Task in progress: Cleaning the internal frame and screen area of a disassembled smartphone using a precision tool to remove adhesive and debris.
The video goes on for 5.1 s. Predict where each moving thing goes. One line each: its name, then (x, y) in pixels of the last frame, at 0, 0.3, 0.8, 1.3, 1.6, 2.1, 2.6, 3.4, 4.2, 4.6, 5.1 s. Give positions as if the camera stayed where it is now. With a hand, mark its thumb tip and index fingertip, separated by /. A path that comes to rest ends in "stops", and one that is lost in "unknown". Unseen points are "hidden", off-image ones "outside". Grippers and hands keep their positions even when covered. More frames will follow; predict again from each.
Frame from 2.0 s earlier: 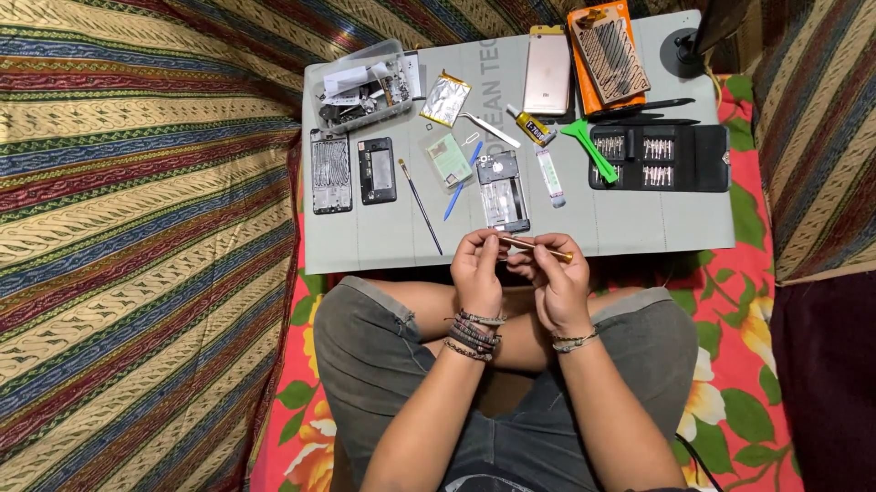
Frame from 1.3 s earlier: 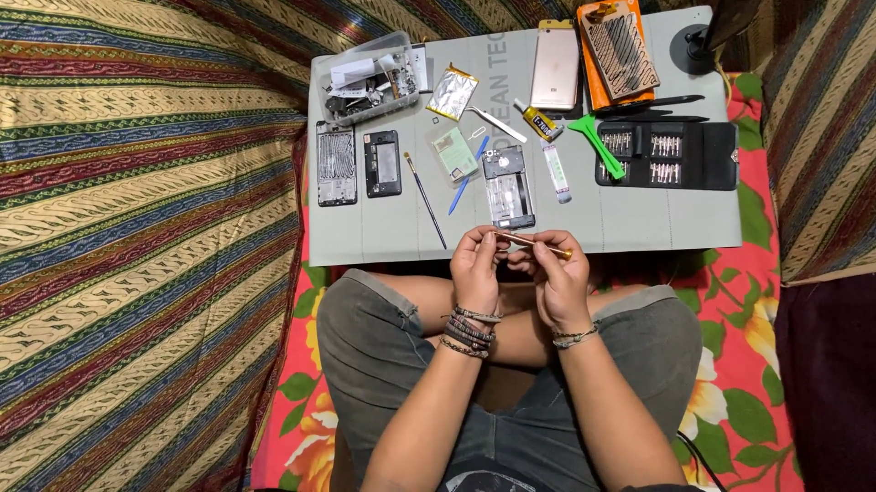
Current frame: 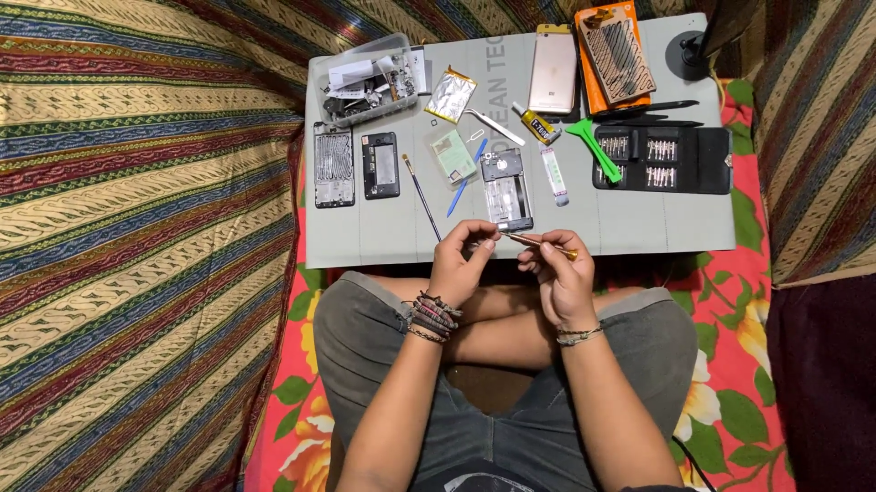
precision screwdriver with gold cap: (542, 245) (565, 236) (553, 238) hidden hidden hidden hidden hidden hidden (522, 216) hidden
left hand: (492, 241)/(496, 229) (504, 253)/(507, 224) (503, 258)/(510, 228) (502, 264)/(511, 230) (500, 263)/(508, 230) (502, 262)/(510, 226) (501, 265)/(506, 226) stops
right hand: (548, 243)/(549, 237) (561, 234)/(565, 229) (547, 238)/(548, 228) (531, 219)/(539, 218) (523, 208)/(542, 212) (531, 203)/(553, 204) (532, 203)/(555, 202) (528, 203)/(553, 208) (529, 211)/(549, 206) (521, 217)/(535, 213) (537, 215)/(552, 206)

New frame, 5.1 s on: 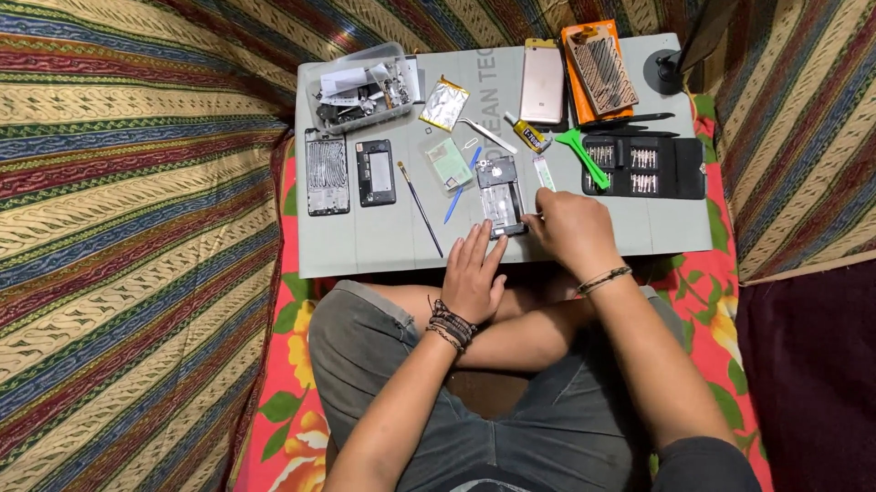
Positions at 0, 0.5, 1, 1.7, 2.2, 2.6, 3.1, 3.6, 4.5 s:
precision screwdriver with gold cap: hidden hidden hidden (577, 206) (585, 203) (638, 145) (704, 72) (719, 74) (715, 80)
right hand: (535, 222)/(549, 214) (539, 218)/(553, 212) (538, 216)/(550, 209) (583, 200)/(578, 210) (590, 198)/(589, 207) (728, 108)/(726, 115) (687, 75)/(705, 44) (703, 75)/(718, 44) (698, 85)/(713, 52)

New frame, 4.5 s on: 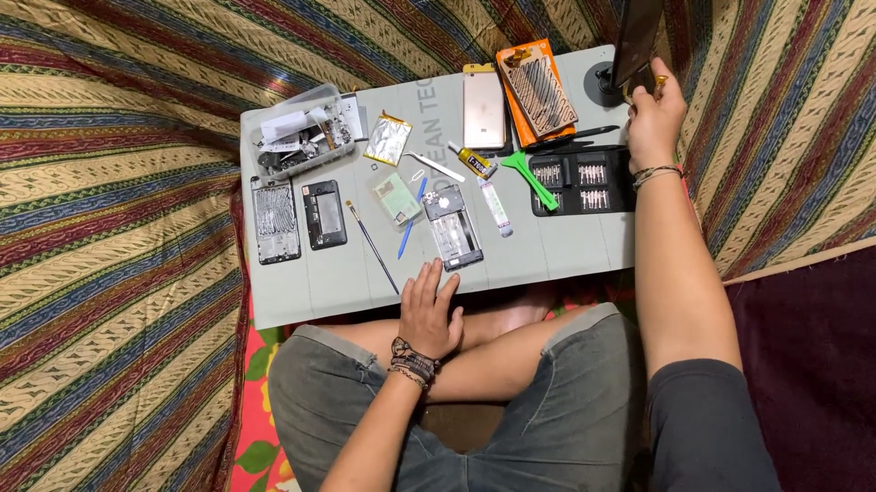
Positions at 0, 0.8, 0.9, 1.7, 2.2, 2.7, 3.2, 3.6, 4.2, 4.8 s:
precision screwdriver with gold cap: (657, 86) (535, 245) (530, 244) (492, 248) stops
left hand: (457, 307)/(455, 273) (458, 309)/(455, 272) (458, 309)/(455, 272) (458, 309)/(455, 274) (396, 239)/(396, 228) (395, 227)/(388, 222) (390, 217)/(388, 208) (393, 216)/(384, 211) (390, 221)/(385, 214) (401, 216)/(393, 214)
right hand: (641, 92)/(651, 58) (533, 230)/(525, 238) (524, 235)/(520, 233) (486, 252)/(474, 238) stops

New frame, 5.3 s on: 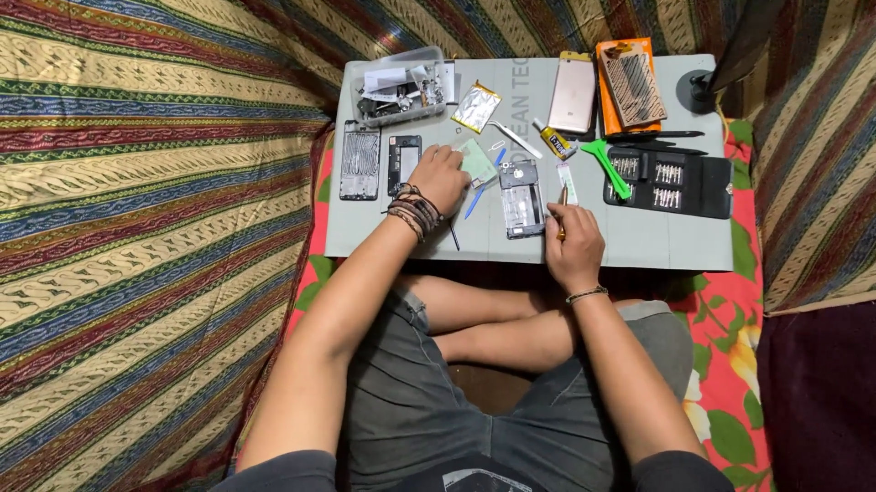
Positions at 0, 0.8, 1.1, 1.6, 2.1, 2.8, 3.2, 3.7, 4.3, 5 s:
left hand: (468, 182)/(460, 180) (473, 184)/(474, 178) (470, 182)/(481, 162) (464, 178)/(477, 164) (464, 179)/(475, 161) (474, 187)/(489, 178) (472, 193)/(490, 174) (464, 191)/(476, 161) (467, 194)/(477, 175) (470, 181)/(474, 171)

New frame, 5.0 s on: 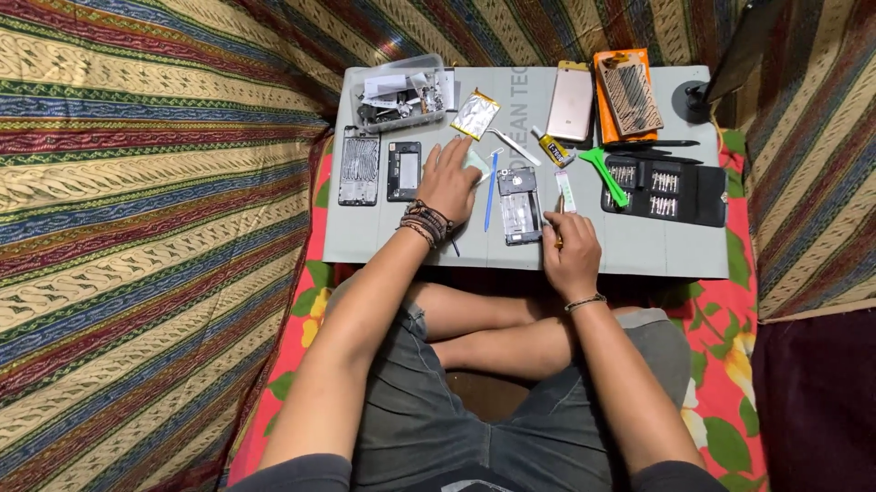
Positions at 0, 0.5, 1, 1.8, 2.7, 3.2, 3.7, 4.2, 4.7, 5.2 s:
precision screwdriver with gold cap: (560, 223) (561, 225) (568, 225) (519, 256) (519, 258) (520, 257) (521, 256) (523, 258) stops
small clear plastic case with green insert: (475, 167) (475, 173) (459, 179) stops
left hand: (471, 187)/(475, 177) (475, 174)/(467, 173) (485, 220)/(485, 215) (488, 225)/(495, 224) (493, 229)/(496, 225) (494, 230)/(496, 226) stops
right hand: (546, 228)/(545, 217) (547, 228)/(546, 218) (568, 226)/(563, 206) (516, 261)/(515, 239) (516, 259)/(515, 238) (516, 259)/(515, 237) (519, 259)/(516, 238) (523, 259)/(519, 239) (537, 252)/(521, 246) (540, 250)/(521, 247)

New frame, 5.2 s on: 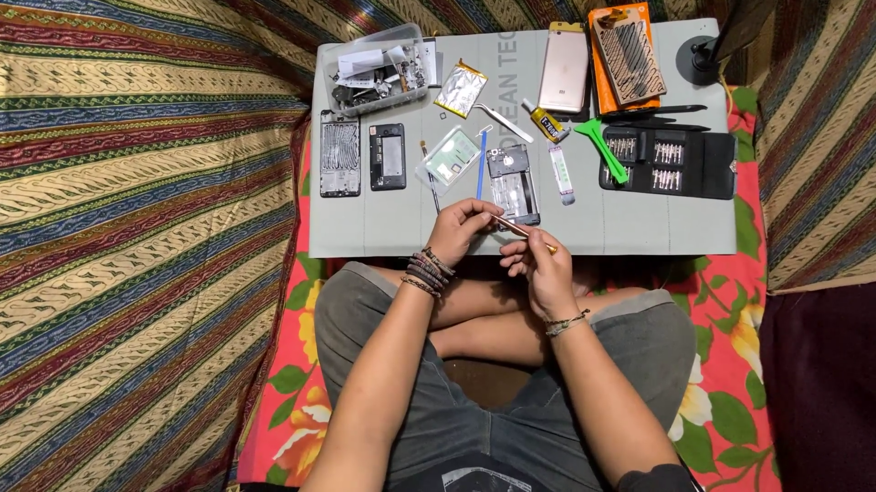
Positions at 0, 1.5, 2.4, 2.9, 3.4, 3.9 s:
right hand: (537, 230)/(517, 227) (518, 234)/(525, 235) (498, 206)/(515, 213) (502, 211)/(527, 216) (506, 211)/(510, 210) (496, 213)/(513, 205)

